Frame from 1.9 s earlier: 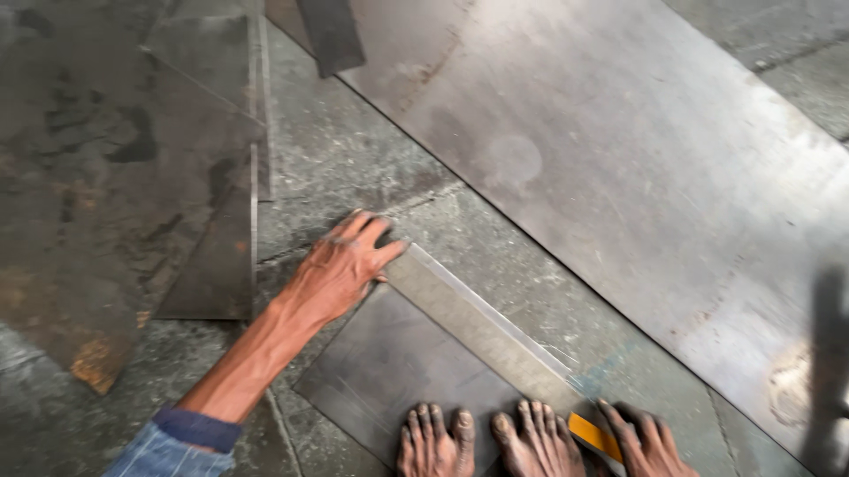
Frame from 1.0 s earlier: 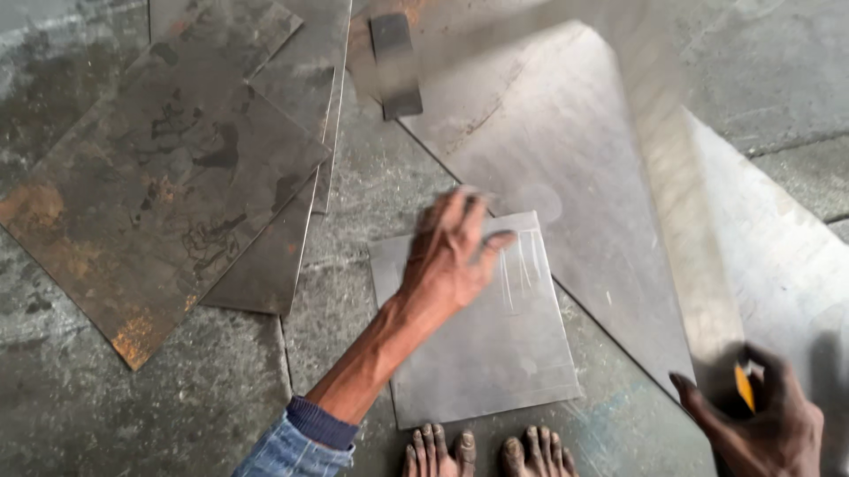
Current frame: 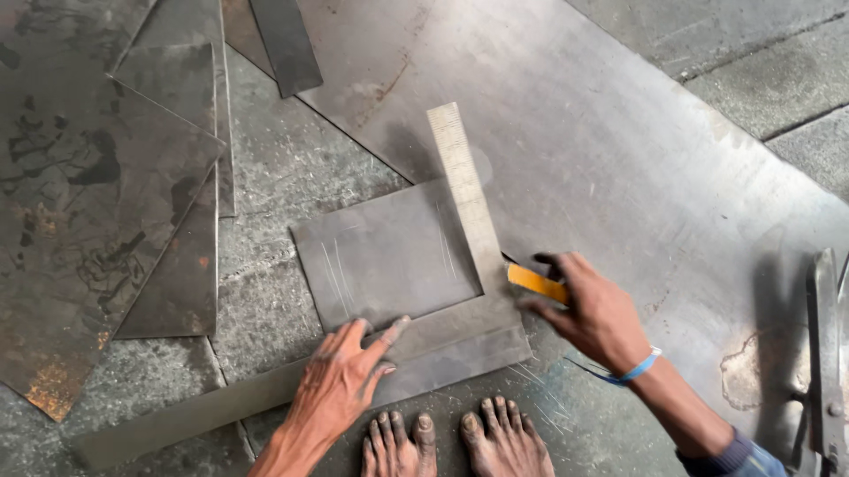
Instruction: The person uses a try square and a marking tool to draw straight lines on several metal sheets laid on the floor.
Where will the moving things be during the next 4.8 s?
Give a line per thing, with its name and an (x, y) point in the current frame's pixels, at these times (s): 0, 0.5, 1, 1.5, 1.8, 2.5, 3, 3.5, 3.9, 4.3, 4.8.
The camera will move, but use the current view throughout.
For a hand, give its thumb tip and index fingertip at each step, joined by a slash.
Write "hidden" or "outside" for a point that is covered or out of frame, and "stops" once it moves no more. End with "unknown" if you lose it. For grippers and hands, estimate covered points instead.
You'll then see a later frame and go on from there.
steel L-shaped try square: (411, 338) (416, 339) (420, 339) (420, 338) (421, 337) (420, 341) (425, 339) (422, 341) (422, 342) (420, 345) (428, 343)
yellow marking tool: (539, 284) (531, 337) (628, 326) (555, 347) (550, 343) (547, 345) (557, 413) (535, 354) (534, 355) (534, 352) (571, 385)
right hand: (528, 310)/(540, 277) (528, 355)/(540, 334) (622, 327)/(621, 305) (535, 359)/(532, 336) (525, 351)/(533, 334) (529, 356)/(541, 342) (531, 389)/(539, 380) (516, 365)/(522, 347) (508, 358)/(523, 348) (522, 366)/(519, 343) (526, 381)/(534, 377)

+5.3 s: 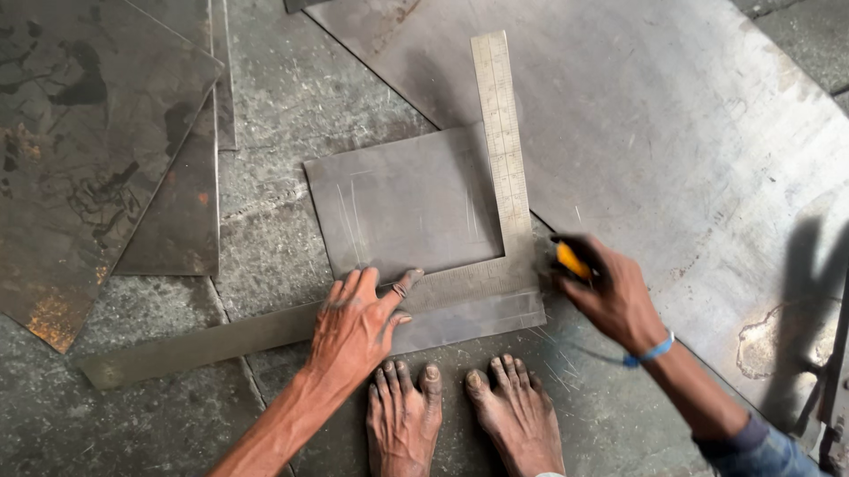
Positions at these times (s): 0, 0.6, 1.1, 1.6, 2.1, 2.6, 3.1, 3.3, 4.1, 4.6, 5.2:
yellow marking tool: (574, 261) (598, 242) (624, 316) (547, 303) (591, 279) (566, 304) (559, 299) (562, 338) (545, 314) (543, 296) (577, 261)
left hand: (404, 319)/(412, 274) (401, 314)/(407, 269) (404, 312)/(409, 268) (409, 310)/(415, 265) (408, 310)/(416, 263) (410, 309)/(415, 266) (408, 308)/(418, 262) (409, 312)/(419, 266) (408, 307)/(417, 263) (408, 305)/(419, 259) (410, 306)/(421, 257)
right hand: (549, 278)/(549, 248) (575, 260)/(579, 228) (607, 319)/(606, 297) (543, 295)/(555, 283) (589, 288)/(587, 269) (554, 317)/(549, 294) (545, 311)/(553, 299) (551, 350)/(551, 328) (543, 329)/(543, 308) (537, 311)/(530, 282) (576, 260)/(563, 252)

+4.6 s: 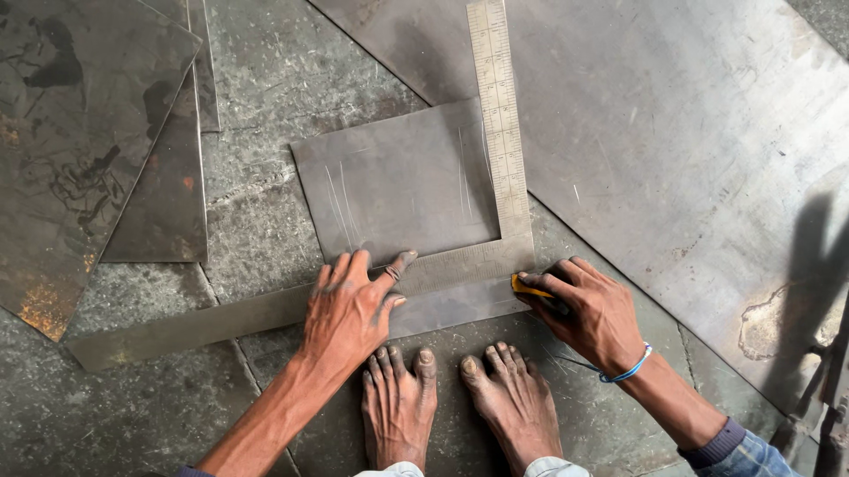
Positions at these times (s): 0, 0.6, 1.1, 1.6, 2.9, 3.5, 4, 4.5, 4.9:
steel L-shaped try square: (432, 272) (437, 268) (438, 270) (437, 267) (394, 216) (367, 219) (365, 213) stops
small square metal sheet with scribed lines: (413, 216) (413, 216) (413, 216) (413, 216) (377, 169) (375, 136) stops
yellow marking tool: (539, 290) (575, 254) (537, 297) (521, 290) (554, 242) (451, 120) (446, 119) (446, 129) (601, 119)
left hand: (400, 299)/(410, 253) (401, 300)/(413, 250) (402, 301)/(412, 254) (399, 297)/(412, 251) (365, 259)/(365, 204) (341, 257)/(339, 203) (339, 253)/(337, 197) (330, 257)/(335, 199) (329, 254)/(333, 201)
right hand: (532, 306)/(525, 276) (573, 254)/(561, 245) (527, 306)/(524, 281) (508, 304)/(506, 282) (530, 261)/(535, 237) (439, 158)/(449, 129) (435, 153)/(451, 127) (445, 155)/(461, 120) (571, 135)/(580, 102)

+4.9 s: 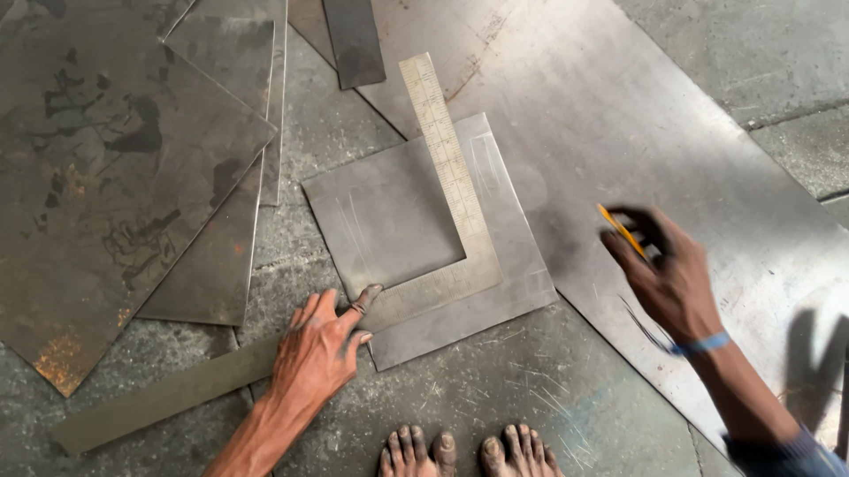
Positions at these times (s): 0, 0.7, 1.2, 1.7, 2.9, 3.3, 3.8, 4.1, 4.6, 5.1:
steel L-shaped try square: (407, 299) (405, 298) (408, 292) (409, 285) (410, 289) (407, 280) (325, 380) (371, 379) outside (621, 88)
small square metal sheet with scribed lines: (430, 238) (430, 238) (430, 238) (430, 238) (430, 238) (430, 238) (430, 238) (430, 238) (430, 238) (452, 274)
yellow marking tool: (624, 233) (508, 290) (432, 328) hidden (416, 330) (426, 333) (494, 301) (464, 294) (646, 282) (663, 311)
left hand: (365, 339)/(374, 288) (361, 333)/(366, 289) (362, 329)/(370, 281) (357, 326)/(367, 282) (358, 328)/(369, 282) (349, 326)/(365, 279) (265, 443)/(268, 381) (291, 449)/(265, 386) (442, 137)/(411, 92) (381, 178)/(369, 186)
right hand: (598, 245)/(603, 218) (537, 379)/(533, 357) (433, 347)/(418, 321) (435, 368)/(441, 352) (410, 342)/(398, 315) (428, 356)/(435, 336) (492, 319)/(483, 278) (448, 310)/(452, 279) (496, 323)/(515, 278) (631, 336)/(641, 316)

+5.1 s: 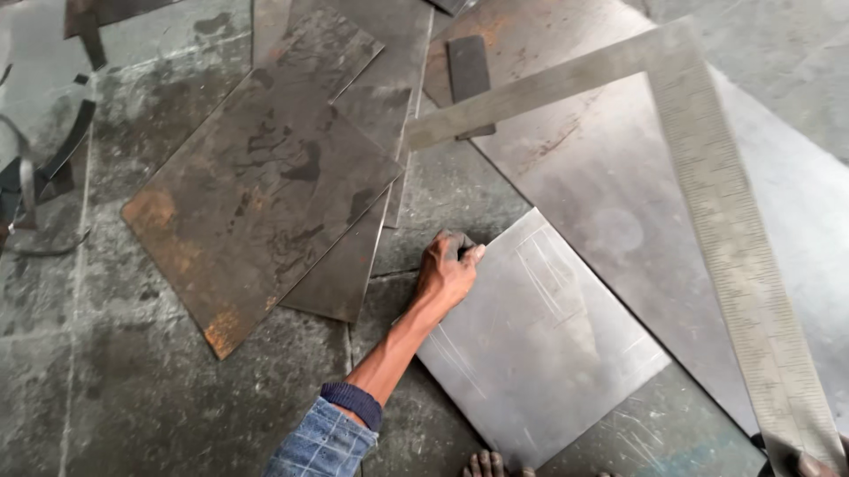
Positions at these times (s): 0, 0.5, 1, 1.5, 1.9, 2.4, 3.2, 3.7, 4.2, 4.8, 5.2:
steel L-shaped try square: (716, 179) (640, 163) (493, 324) (482, 347) (460, 369) (469, 366) (467, 368) (475, 359) (465, 357) (455, 344) (453, 345)
small square metal sheet with scribed lines: (537, 337) (514, 329) (554, 309) stops
yellow marking tool: (777, 410) (802, 445) (686, 468) outside outside outside outside outside (574, 392) (505, 361) (515, 347)
left hand: (479, 245)/(468, 250) (429, 249)/(424, 251) (484, 411)/(492, 400) (478, 370)/(488, 329) (418, 355)/(431, 321) (419, 340)/(434, 310) (417, 335)/(436, 310) (420, 334)/(435, 308) (415, 336)/(427, 303) (409, 324)/(415, 300) (413, 332)/(417, 303)
right hand: (741, 437)/(754, 419) (728, 441)/(731, 432) outside/(666, 461) outside/(624, 432) outside/(644, 471) outside outside outside (586, 405)/(581, 399) (539, 371)/(503, 350) (540, 373)/(513, 337)

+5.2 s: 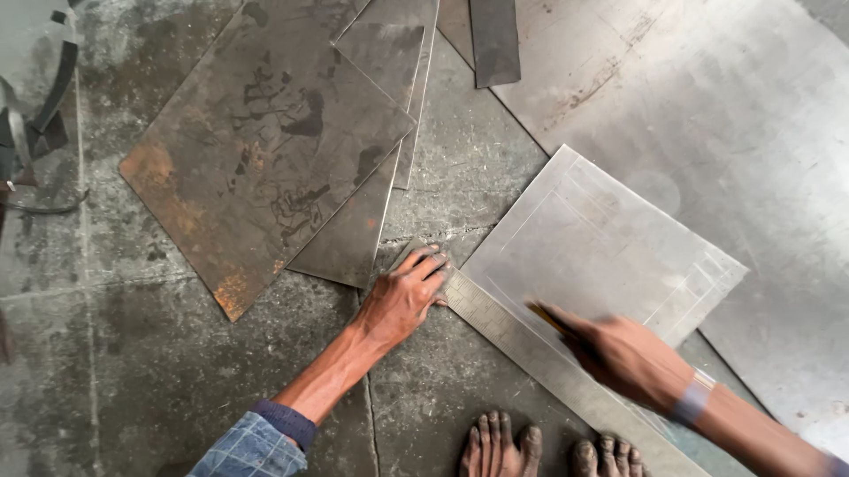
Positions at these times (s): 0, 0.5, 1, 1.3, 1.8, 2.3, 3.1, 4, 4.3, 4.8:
steel L-shaped try square: (486, 317) (482, 315) (511, 335) (511, 332) (500, 325) (499, 315) (493, 318) (501, 307) (498, 300) (598, 230)
yellow marking tool: (552, 319) (528, 330) (700, 475) (688, 470) (673, 454) (660, 433) (656, 436) (499, 274) (601, 361) (712, 371)
left hand: (443, 301)/(447, 271) (424, 293)/(433, 265) (453, 308)/(478, 273) (456, 304)/(477, 273) (443, 290)/(464, 269) (434, 297)/(468, 265) (432, 294)/(467, 268) (444, 281)/(466, 264) (444, 272)/(460, 265) (506, 209)/(550, 176)
right hand: (578, 349)/(550, 308) (581, 360)/(541, 323) outside/(708, 471) outside/(699, 464) outside/(682, 446) outside/(666, 421) outside/(664, 432) (529, 294)/(503, 262) (630, 375)/(593, 338) (700, 405)/(727, 342)

